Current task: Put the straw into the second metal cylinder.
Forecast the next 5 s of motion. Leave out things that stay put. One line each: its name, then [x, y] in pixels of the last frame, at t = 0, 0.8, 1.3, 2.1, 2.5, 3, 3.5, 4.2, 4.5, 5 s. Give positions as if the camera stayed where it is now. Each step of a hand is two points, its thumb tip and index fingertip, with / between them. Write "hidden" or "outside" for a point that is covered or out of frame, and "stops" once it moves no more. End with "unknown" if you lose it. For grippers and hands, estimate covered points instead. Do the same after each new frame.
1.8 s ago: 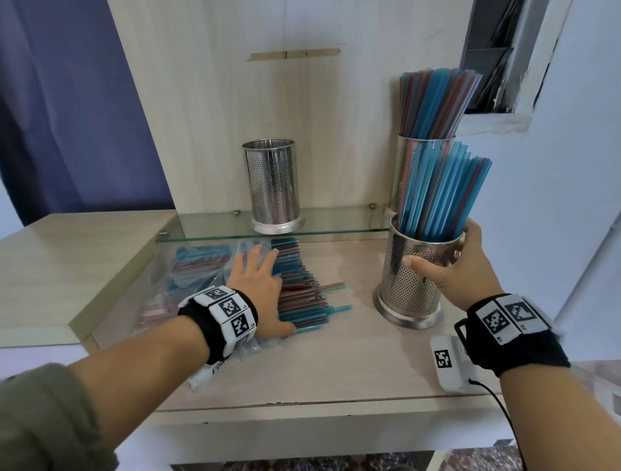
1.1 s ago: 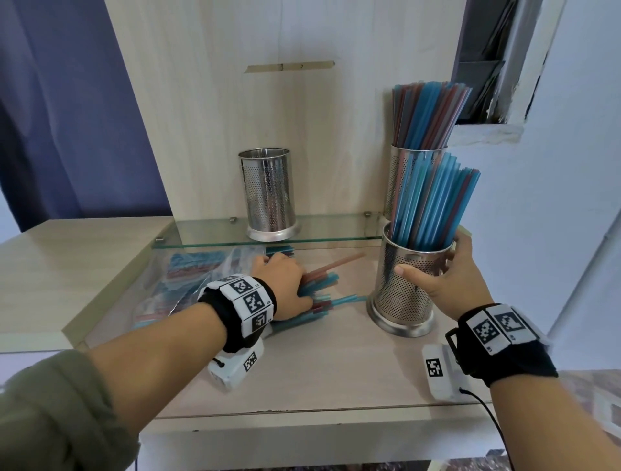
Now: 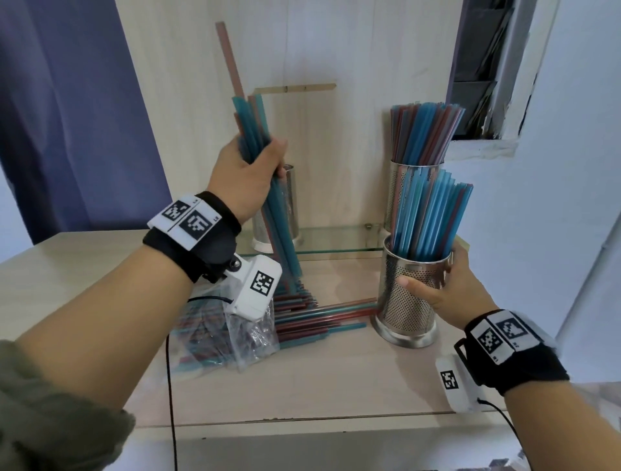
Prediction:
perforated metal cylinder: [410, 295] [429, 279] stops
bunch of mostly blue straws: [267, 185] [363, 280] [403, 278] [414, 279] [414, 279] [414, 281] [400, 284] [369, 297] [363, 295] [362, 290]
small bunch of red and blue straws: hidden hidden [327, 314] [327, 278] [321, 262] [331, 188] [312, 184] [352, 228] [338, 231] [343, 218]
left hand: [283, 136]/[280, 156] [378, 198]/[343, 96] [323, 306]/[317, 301] [328, 287]/[327, 283] [341, 275]/[330, 256] [353, 194]/[348, 170] [336, 149]/[327, 130] [368, 227]/[376, 213] [346, 220]/[358, 215] [398, 250]/[347, 128]
right hand: [398, 280]/[440, 233] [337, 299]/[345, 306] [373, 280]/[380, 296] [385, 281]/[390, 293] [384, 283]/[389, 293] [384, 283]/[388, 294] [371, 289]/[374, 296] [331, 306]/[337, 292] [331, 305]/[336, 298] [338, 303]/[348, 296]

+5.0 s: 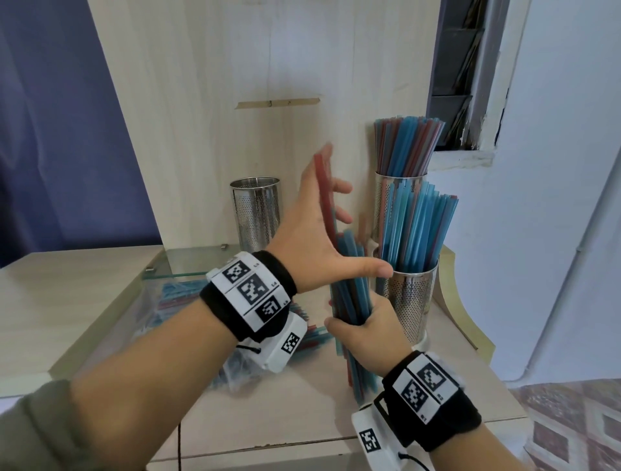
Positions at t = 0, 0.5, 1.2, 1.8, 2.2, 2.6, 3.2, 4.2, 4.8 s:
perforated metal cylinder: [409, 301] [409, 301] [409, 301] [407, 306] [406, 309] [407, 305] [396, 312] stops
bunch of mostly blue straws: [353, 306] [370, 312] [392, 303] [418, 289] [539, 117] [444, 185] [405, 219] [400, 229] [400, 229]
left hand: [388, 265]/[333, 144] [408, 269]/[378, 160] [429, 292]/[406, 233] [403, 255]/[370, 203] [415, 294]/[383, 233] [434, 294]/[385, 234] [419, 298]/[367, 235] [420, 301]/[374, 239] [416, 301]/[373, 238]
right hand: [329, 319]/[339, 311] [343, 320]/[349, 312] [356, 321]/[355, 303] [380, 297]/[385, 288] [459, 145]/[467, 140] [402, 198]/[407, 194] [381, 223]/[427, 179] [404, 176]/[412, 135] [397, 185]/[391, 147]

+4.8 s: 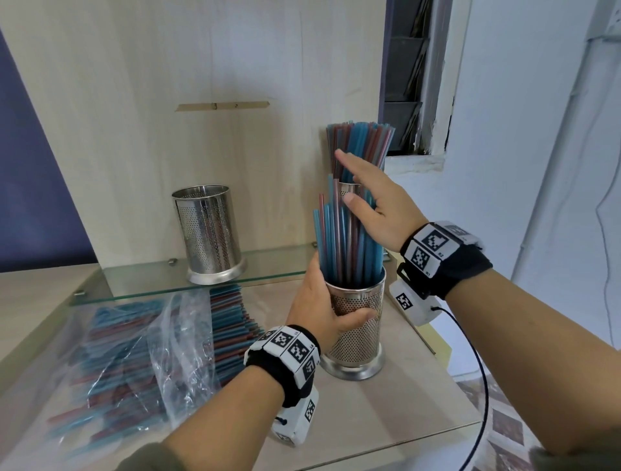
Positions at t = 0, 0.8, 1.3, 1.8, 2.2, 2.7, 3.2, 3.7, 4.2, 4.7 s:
perforated metal cylinder: [354, 330] [350, 331] [344, 326] [348, 317] [350, 314] [350, 314] [351, 316] [349, 317] [352, 312] [352, 312]
bunch of blue and red straws: hidden hidden hidden hidden [242, 360] [254, 353] [256, 294] [169, 206] [243, 252] [314, 267]
left hand: [373, 312]/[328, 248] [359, 337]/[323, 246] [244, 351]/[233, 309] [247, 373]/[244, 353] [246, 394]/[221, 347] [251, 372]/[243, 343] [277, 300]/[265, 297] [191, 169]/[187, 174] [272, 223]/[277, 227] [227, 214]/[238, 186]
right hand: [347, 193]/[340, 154] [353, 314]/[368, 248] [336, 319]/[362, 258] [335, 306]/[369, 255] [337, 305]/[371, 254] [336, 304]/[370, 253] [336, 305]/[370, 252] [334, 300]/[376, 245] [241, 312]/[248, 295] [286, 284]/[294, 288]

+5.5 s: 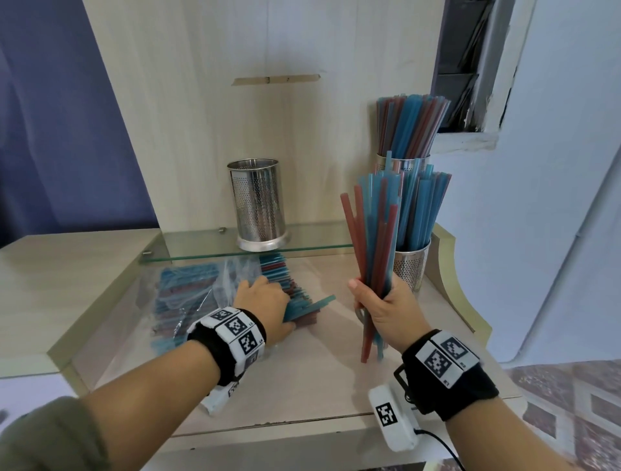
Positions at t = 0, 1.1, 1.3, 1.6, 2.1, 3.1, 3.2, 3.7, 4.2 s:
perforated metal cylinder: [410, 269] [410, 269] [410, 269] [410, 269] [410, 269] [397, 289] [396, 291] [390, 295] [390, 301]
bunch of blue and red straws: [376, 262] [362, 252] [353, 252] [355, 254] [360, 276] [467, 134] [449, 145] [417, 168] [388, 166]
small bunch of blue and red straws: [296, 311] [302, 232] [321, 237] [336, 238] hidden hidden hidden hidden hidden
left hand: [298, 318]/[285, 302] [306, 178]/[322, 180] [329, 190]/[343, 175] [344, 181]/[349, 169] [391, 192]/[392, 180] [416, 268]/[386, 220] [419, 269]/[382, 217] [417, 275]/[370, 213] [402, 275]/[366, 214]
right hand: [350, 278]/[357, 287] [325, 284]/[336, 271] [311, 289]/[317, 268] [319, 286]/[325, 280] [328, 295]/[334, 287] [419, 154]/[422, 148] [409, 167]/[411, 160] [385, 193]/[396, 177] [375, 199]/[435, 152]

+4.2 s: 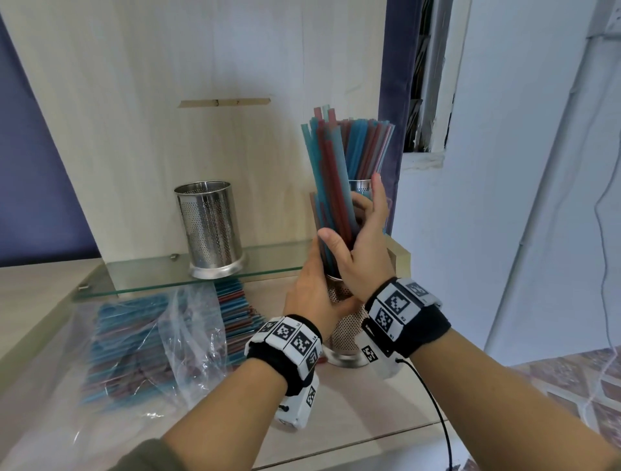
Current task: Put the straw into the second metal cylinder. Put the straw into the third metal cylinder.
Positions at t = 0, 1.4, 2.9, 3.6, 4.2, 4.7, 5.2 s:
perforated metal cylinder: [346, 325] [351, 320] [344, 324] [317, 291] [256, 225] [247, 225] [247, 225]
bunch of blue and red straws: [335, 189] [353, 224] [351, 238] [334, 202] [288, 151] stops
single red straw: [248, 389] [248, 389] [248, 389] [248, 389] [248, 389] [248, 389] [242, 370]
left hand: [358, 297]/[320, 236] [369, 299]/[325, 239] [257, 337]/[234, 261] [206, 394]/[194, 307] [201, 394]/[191, 306] [200, 392]/[191, 305] [196, 398]/[189, 307]
right hand: [324, 223]/[378, 176] [336, 180]/[333, 165] [342, 288]/[404, 211] [319, 281]/[345, 237] [262, 212]/[311, 170] [284, 241]/[329, 230] [305, 363]/[304, 353]

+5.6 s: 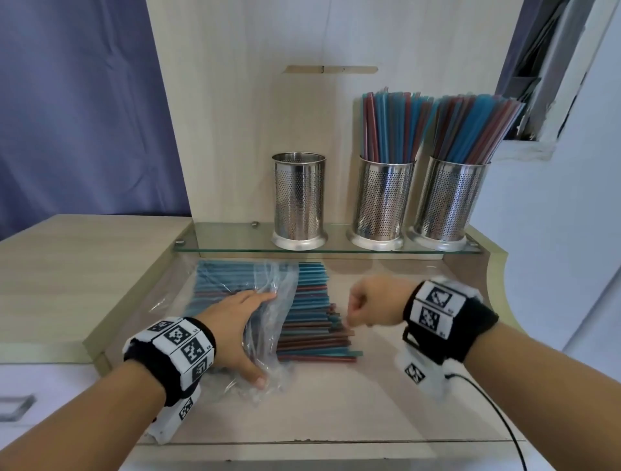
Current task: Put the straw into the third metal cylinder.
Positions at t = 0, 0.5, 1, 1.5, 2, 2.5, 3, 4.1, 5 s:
perforated metal cylinder: [299, 200] [297, 201] [378, 233] [430, 305] [422, 299] [424, 299] [424, 300] [465, 292] [465, 292]
bunch of mostly red straws: hidden hidden hidden hidden [321, 328] [334, 304] [359, 258] [372, 237] [433, 281]
left hand: [266, 382]/[276, 286] [263, 381]/[272, 287] [262, 380]/[270, 286] [283, 358]/[287, 275] [313, 354]/[297, 308] [343, 317]/[332, 296] [390, 266]/[379, 230] [433, 154]/[358, 8] [316, 350]/[305, 321]
right hand: [342, 321]/[351, 316] [279, 187]/[307, 154] [368, 223]/[401, 166] [431, 306]/[451, 238] [417, 298]/[448, 242] [419, 298]/[450, 242] [418, 299]/[448, 243] [351, 282]/[359, 285] [399, 283]/[405, 300]

